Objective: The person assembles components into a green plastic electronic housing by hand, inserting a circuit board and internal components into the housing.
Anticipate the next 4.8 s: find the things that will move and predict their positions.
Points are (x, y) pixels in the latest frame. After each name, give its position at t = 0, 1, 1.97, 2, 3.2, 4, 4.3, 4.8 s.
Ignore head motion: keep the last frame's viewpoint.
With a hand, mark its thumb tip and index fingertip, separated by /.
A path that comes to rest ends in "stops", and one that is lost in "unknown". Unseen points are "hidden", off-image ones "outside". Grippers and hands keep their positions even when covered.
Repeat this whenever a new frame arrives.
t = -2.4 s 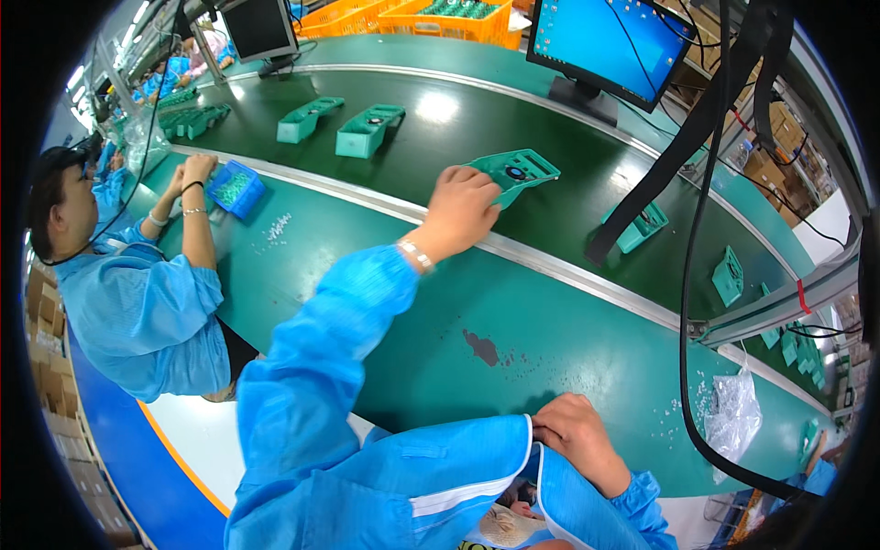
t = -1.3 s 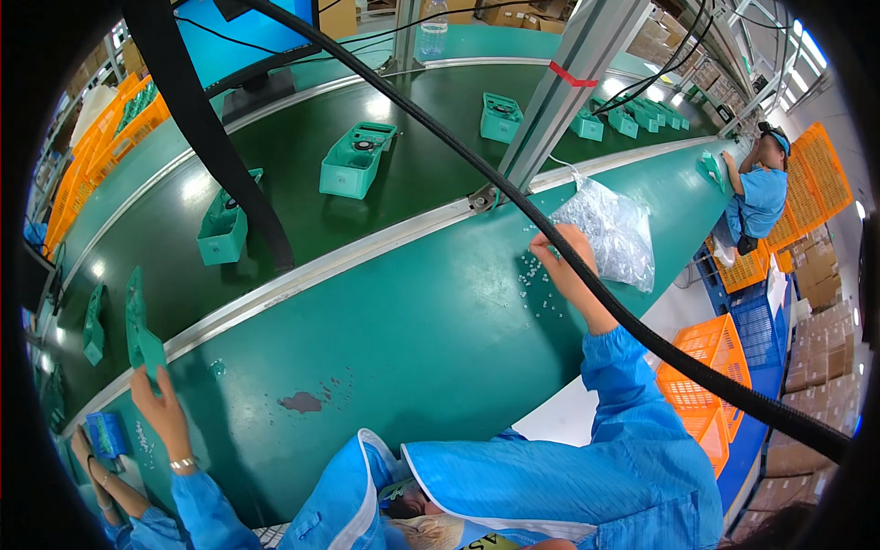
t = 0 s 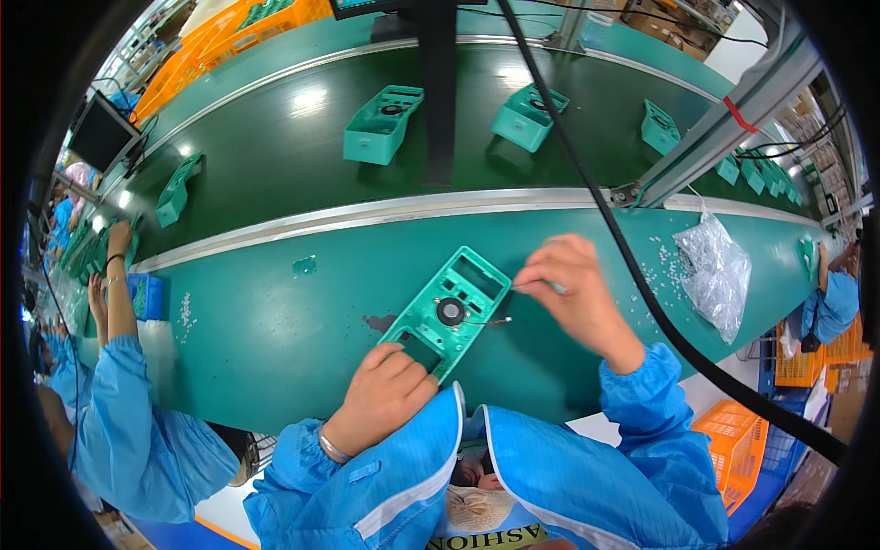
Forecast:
green plastic housing with fan: (444, 319) (438, 320) (455, 313) (455, 314) (451, 313) (430, 314) stops
right hand: (525, 288)/(527, 281) (463, 305)/(458, 291) (636, 266)/(639, 264) (635, 265)/(638, 263) (639, 265)/(640, 263) (471, 331)/(470, 328) stops

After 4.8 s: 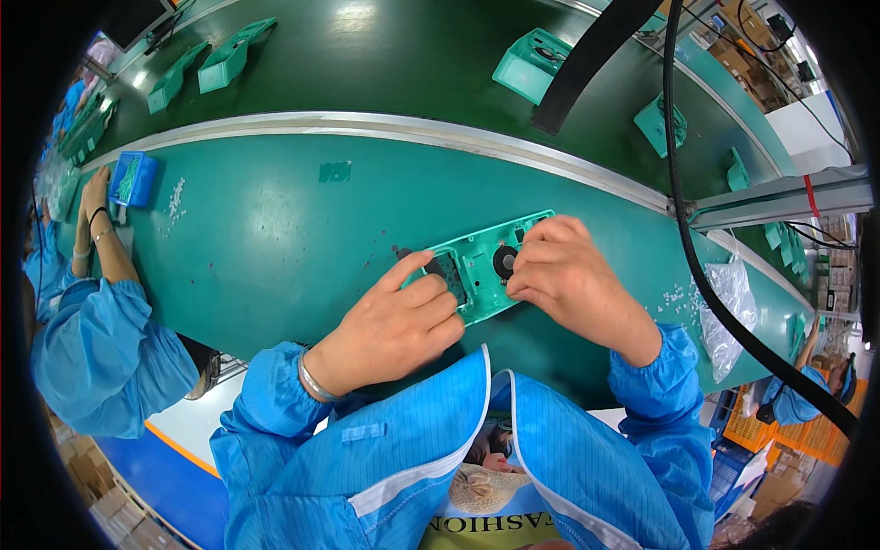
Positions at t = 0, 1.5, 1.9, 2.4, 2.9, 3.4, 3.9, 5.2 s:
green plastic housing with fan: (483, 267) (433, 49) (502, 48) stops
green plastic housing with fan: (232, 55) (232, 55) (232, 55) (243, 52) (404, 203) (460, 254) (482, 266) (477, 277)
left hand: (440, 336)/(435, 332) (413, 114)/(404, 106) (436, 59)/(430, 25) (231, 86)/(224, 89) (342, 274)/(337, 260) (400, 320)/(392, 310) (430, 336)/(433, 333) (452, 350)/(457, 346)
right hand: (515, 298)/(516, 294) (497, 327)/(497, 319) (498, 319)/(499, 312) (486, 323)/(486, 313) (671, 286)/(675, 284) (660, 284)/(659, 284) (660, 280)/(663, 279) (503, 242)/(506, 237)

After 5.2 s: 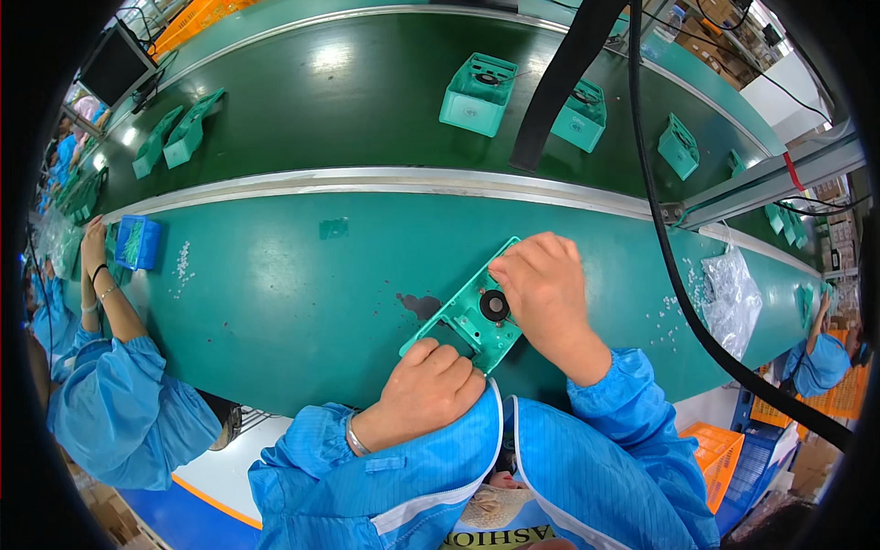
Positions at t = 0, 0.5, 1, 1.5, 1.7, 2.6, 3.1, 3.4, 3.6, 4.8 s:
green plastic housing with fan: (477, 313) (485, 308) (483, 301) (487, 298) (479, 300) (479, 315) (477, 317) (477, 317) (475, 315) (408, 96)
green plastic housing with fan: (193, 128) (193, 128) (193, 128) (193, 128) (193, 128) (193, 128) (193, 128) (193, 128) (193, 128) (212, 124)
left hand: (463, 383)/(468, 378) (451, 381)/(455, 377) (439, 368)/(438, 373) (438, 364)/(438, 371) (432, 370)/(434, 372) (439, 367)/(438, 361) (441, 368)/(440, 362) (441, 368)/(440, 363) (441, 368)/(439, 363) (289, 107)/(269, 89)
right hand: (499, 275)/(500, 270) (490, 302)/(483, 276) (673, 280)/(675, 273) (672, 291)/(674, 287) (674, 288)/(676, 284) (513, 344)/(508, 339) (518, 347)/(521, 340) (514, 342)/(509, 338) (510, 338)/(507, 335) (517, 337)/(513, 324)

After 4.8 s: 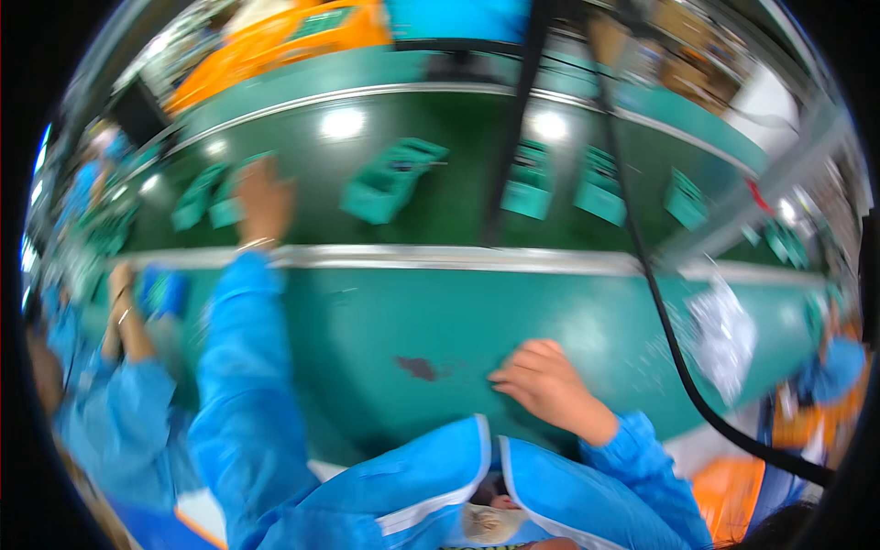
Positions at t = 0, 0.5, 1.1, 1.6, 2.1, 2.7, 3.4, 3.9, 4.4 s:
green plastic housing with fan: (236, 192) (253, 202) (439, 349) (451, 362) (456, 377) (466, 378) (472, 389) stops
left hand: (304, 180)/(286, 162) (244, 244)/(236, 237) (397, 412)/(398, 403) (406, 423)/(409, 414) (401, 433)/(413, 423) (417, 438)/(427, 429) (454, 449)/(465, 439) stops
right hand: (507, 391)/(503, 379) (639, 357)/(643, 353) (642, 365)/(646, 364) (637, 363)/(641, 362) (642, 365)/(645, 362) (648, 368)/(646, 363) (501, 357)/(502, 355) (498, 353)/(499, 350) (499, 373)/(488, 356)

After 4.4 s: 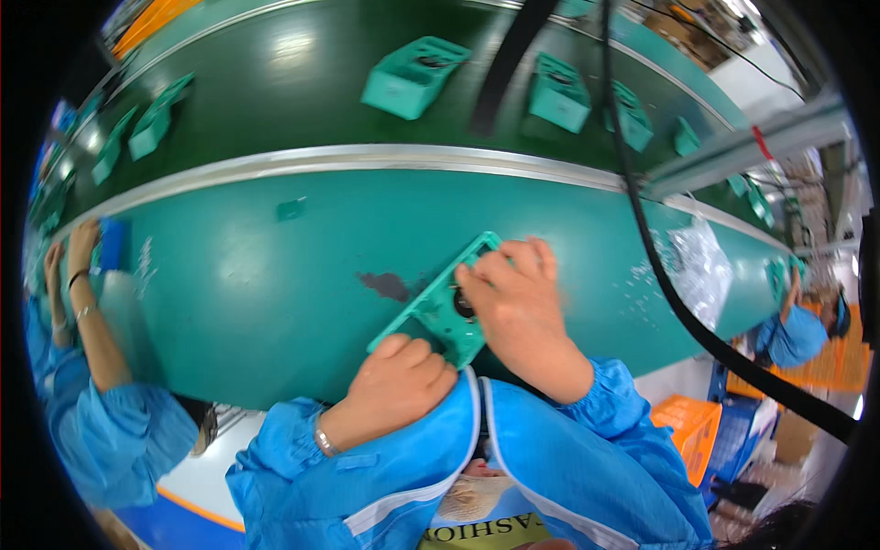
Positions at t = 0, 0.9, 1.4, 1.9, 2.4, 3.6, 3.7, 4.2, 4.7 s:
green plastic housing with fan: (448, 308) (466, 292) (464, 291) (462, 290) (459, 289) (428, 289) (428, 288) (426, 291) (417, 278)
left hand: (432, 383)/(436, 376) (408, 369)/(413, 359) (406, 370)/(412, 360) unknown
right hand: (473, 292)/(460, 273) (624, 285)/(626, 282) (624, 289)/(626, 287) (625, 291)/(627, 287) (626, 287)/(628, 285) (476, 319)/(468, 312) (474, 320)/(465, 312) (466, 313)/(460, 305) (478, 299)/(472, 287)

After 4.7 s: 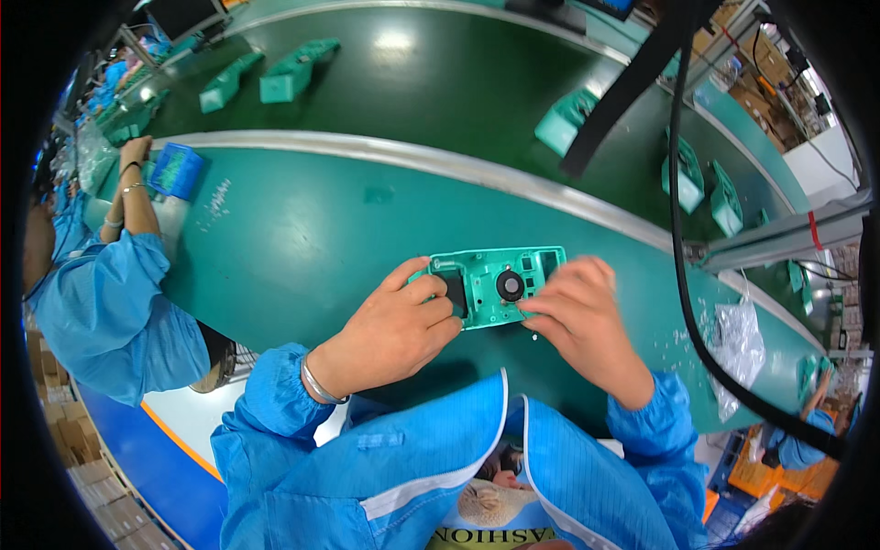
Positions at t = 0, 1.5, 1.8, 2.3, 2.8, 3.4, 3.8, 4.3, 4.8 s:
green plastic housing with fan: (491, 287) (517, 96) stops
green plastic housing with fan: (296, 71) (281, 96) (340, 178) (524, 328) (523, 329) (523, 329) (516, 324) (510, 320) (508, 319)
left hand: (437, 336)/(445, 327) (271, 126)/(262, 118) (321, 238)/(314, 221) (461, 377)/(477, 368) (464, 380)/(478, 371) (466, 383)/(484, 373) (455, 376)/(469, 367) (451, 368)/(465, 362) (447, 371)/(464, 362)
right hand: (534, 324)/(532, 311) (670, 345)/(673, 346) (668, 346)/(671, 346) (578, 325)/(586, 321) (544, 299)/(548, 294) (549, 302)/(549, 298) (536, 323)/(530, 300) (652, 347)/(658, 342) (648, 348)/(652, 346)

